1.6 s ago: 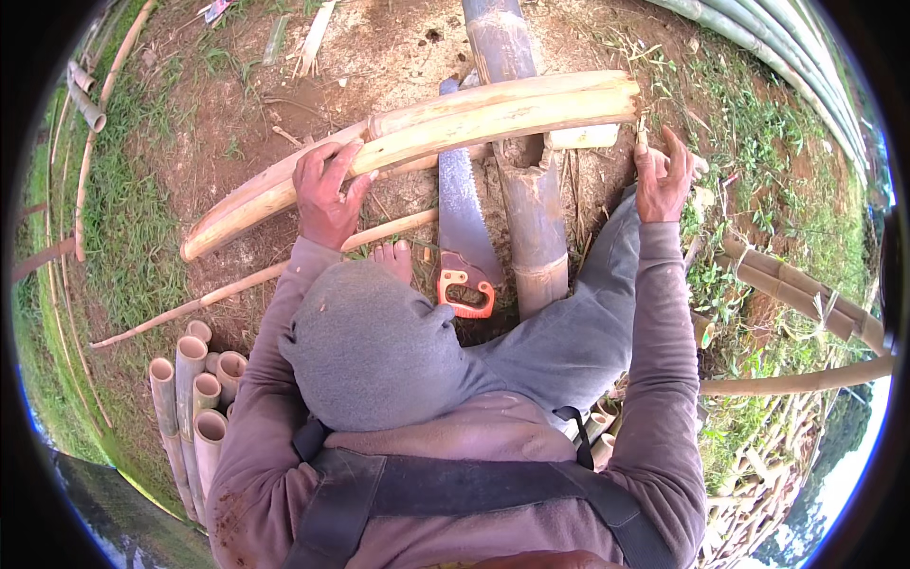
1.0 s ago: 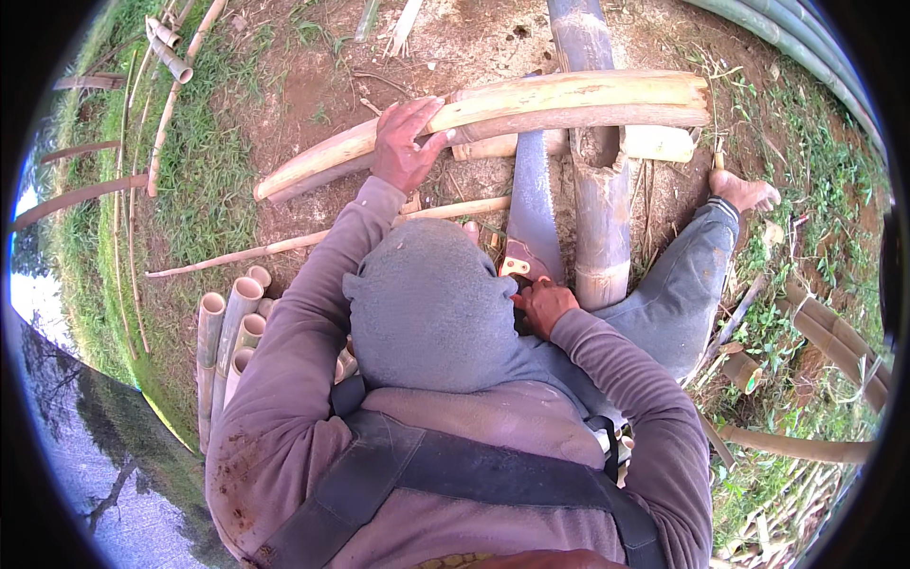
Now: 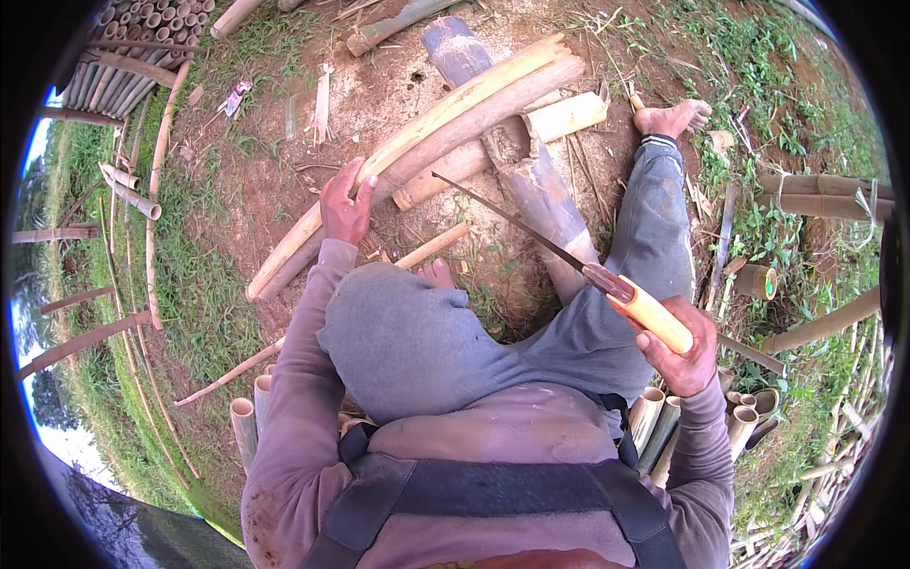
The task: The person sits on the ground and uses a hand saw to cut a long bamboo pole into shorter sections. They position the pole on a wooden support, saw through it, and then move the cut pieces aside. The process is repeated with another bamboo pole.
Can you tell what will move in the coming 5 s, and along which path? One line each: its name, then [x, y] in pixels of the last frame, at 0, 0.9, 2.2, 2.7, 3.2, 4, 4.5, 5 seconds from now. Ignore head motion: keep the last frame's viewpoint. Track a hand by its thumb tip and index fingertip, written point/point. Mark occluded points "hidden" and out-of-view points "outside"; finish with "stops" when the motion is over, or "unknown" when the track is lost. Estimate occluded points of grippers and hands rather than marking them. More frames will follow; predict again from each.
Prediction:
hand saw with orange handle: [576, 265] [648, 161] [616, 143] [595, 166] [601, 172] [608, 171] [610, 180] [594, 150]
thick pale bamboo tube: [419, 156] [412, 157] [407, 162] [393, 188] [400, 190] [414, 183] stops
long split bamboo slat: [398, 145] [392, 145] [328, 199] stops
left hand: [372, 178]/[358, 162] [370, 179]/[356, 162] [387, 195]/[360, 146] [389, 226]/[371, 171] [486, 184]/[464, 121] [524, 155]/[513, 101] [547, 147]/[545, 104] [544, 146]/[547, 105]
right hand: [635, 340]/[647, 323] [688, 251]/[701, 216] [655, 227]/[672, 198] [639, 260]/[658, 229] [636, 263]/[660, 225] [652, 271]/[677, 233] [644, 276]/[667, 239] [636, 237]/[654, 200]

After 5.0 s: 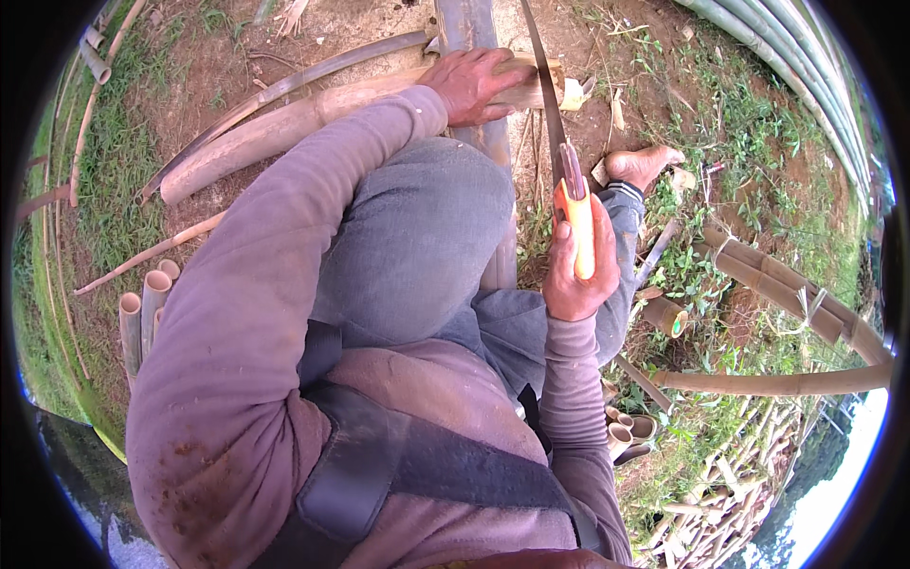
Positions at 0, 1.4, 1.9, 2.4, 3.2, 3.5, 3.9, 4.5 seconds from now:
hand saw with orange handle: [556, 128] [548, 97] [565, 215] [559, 173] [554, 140] [555, 152] [550, 66] [548, 88]
left hand: [503, 108]/[524, 71] [414, 118]/[409, 53] [402, 128]/[396, 70] [400, 126]/[395, 68] [404, 126]/[400, 69] [400, 122]/[396, 65] [407, 122]/[406, 66] [393, 122]/[393, 64]
right hand: [565, 229]/[598, 201] [545, 200]/[578, 181] [562, 321]/[575, 318] [558, 276]/[571, 274] [559, 228]/[569, 230] [559, 259]/[571, 258] [558, 149]/[571, 154] [540, 178]/[561, 181]

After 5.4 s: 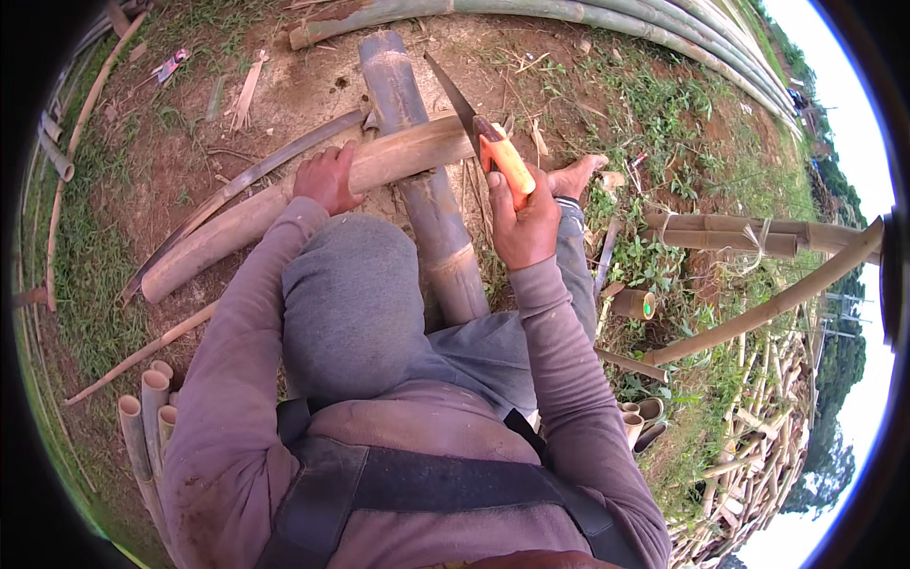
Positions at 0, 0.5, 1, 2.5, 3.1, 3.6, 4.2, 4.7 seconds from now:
hand saw with orange handle: [473, 125] [486, 171] [505, 226] [495, 193] [500, 218] [463, 131] [494, 207] [511, 240]
right hand: [489, 181]/[509, 165] [516, 251]/[530, 242] [527, 302]/[540, 291] [518, 285]/[531, 277] [527, 310]/[539, 301] [489, 196]/[512, 174] [523, 282]/[542, 253] [541, 321]/[555, 291]

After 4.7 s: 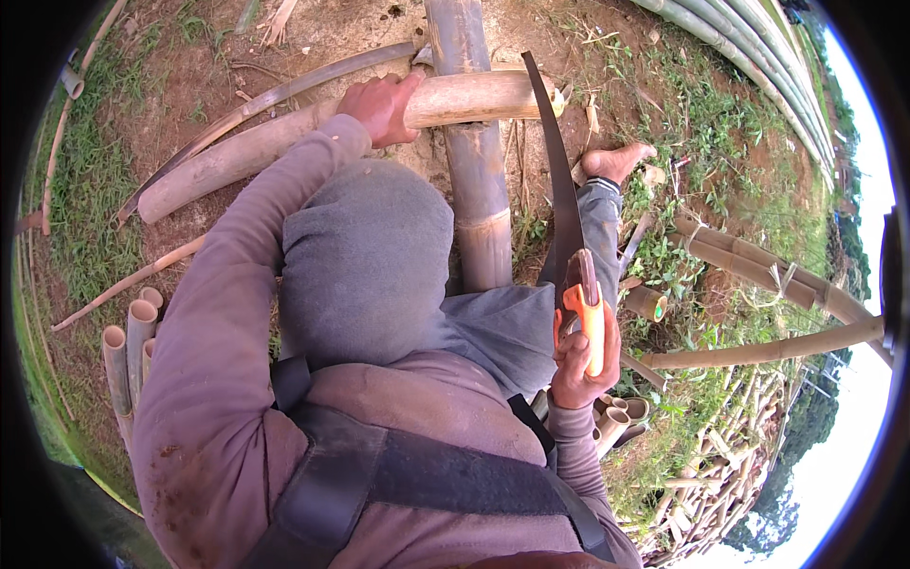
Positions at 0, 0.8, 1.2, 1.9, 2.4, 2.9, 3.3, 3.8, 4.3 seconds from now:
hand saw with orange handle: [566, 220] [550, 74] [558, 170] [553, 95] [555, 97] [553, 91] [552, 92] [555, 93] [635, 166]
left hand: [411, 133]/[416, 75] [415, 133]/[424, 73] [409, 138]/[417, 75] [433, 134]/[447, 78] [476, 145]/[511, 117] [487, 125]/[513, 118] [486, 126]/[505, 121] [484, 125]/[503, 122] [492, 122]/[524, 117]
right hand: [579, 314]/[597, 285] [565, 155]/[584, 137] [565, 264]/[590, 238] [554, 165]/[578, 145] [562, 161]/[582, 143] [559, 162]/[581, 144] [560, 162]/[581, 145] [560, 168]/[584, 148] [635, 237]/[638, 219]

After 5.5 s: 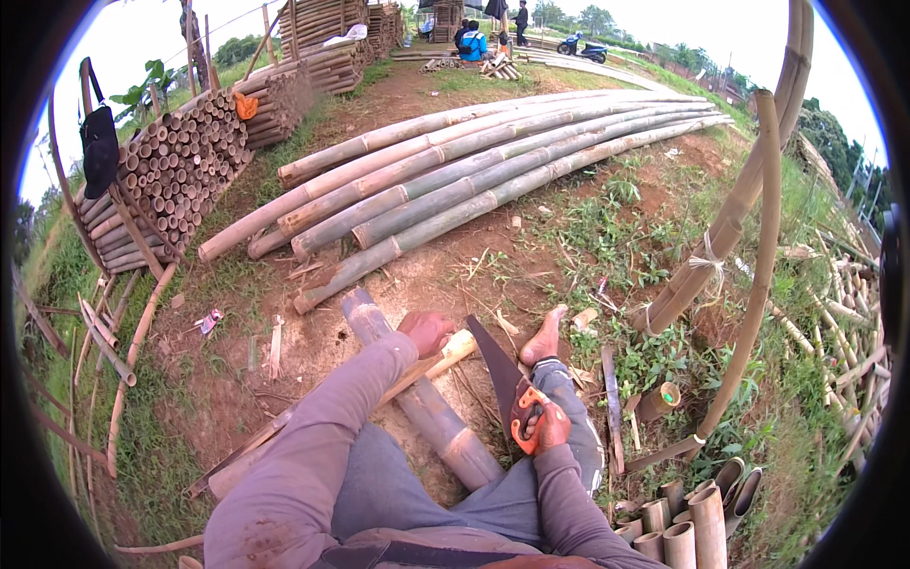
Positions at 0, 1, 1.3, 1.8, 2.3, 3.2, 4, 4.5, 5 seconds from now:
thick pale bamboo tube: [327, 410] [324, 413] [323, 417] [324, 418] [322, 419] [354, 413] [348, 402] [350, 409] [328, 416]
left hand: [444, 345]/[450, 332] [428, 365]/[435, 343] [429, 365]/[435, 342] [427, 362]/[433, 340] [425, 362]/[432, 338] [414, 355]/[425, 335] [431, 366]/[446, 355] [425, 371]/[424, 367] [309, 418]/[301, 389]

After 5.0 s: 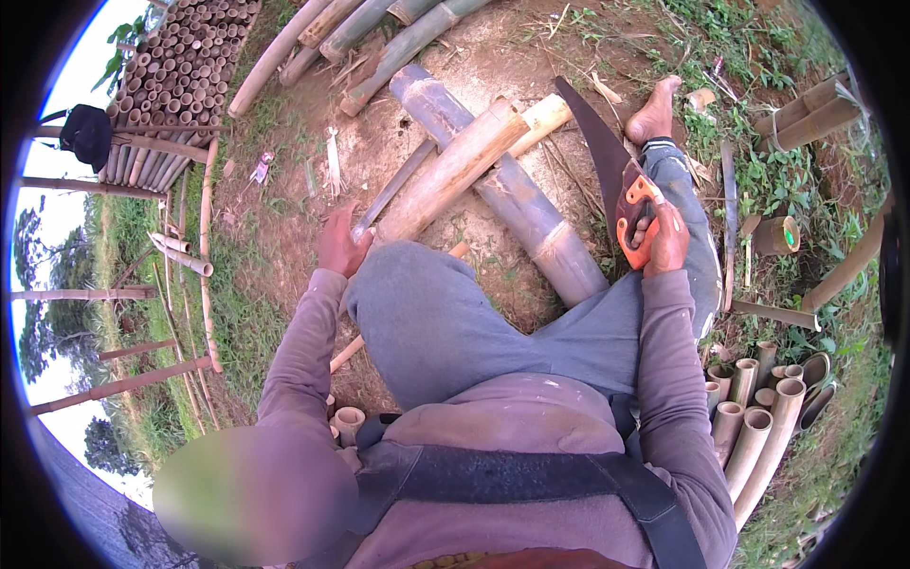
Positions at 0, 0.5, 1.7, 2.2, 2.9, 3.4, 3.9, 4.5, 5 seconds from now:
hand saw with orange handle: [613, 168] [611, 161] [612, 164] [561, 146] [526, 151] [486, 114] [504, 126] [502, 127] [508, 132]
left hand: [374, 234]/[359, 203] [434, 232]/[406, 186] [440, 226]/[411, 184] [446, 221]/[417, 179] [448, 218]/[422, 179] stops
right hand: [657, 196]/[648, 195] [654, 201]/[648, 193] [635, 197]/[643, 193] [613, 212]/[623, 192] [586, 216]/[601, 179] [540, 166]/[548, 136] [563, 185]/[573, 154] stops

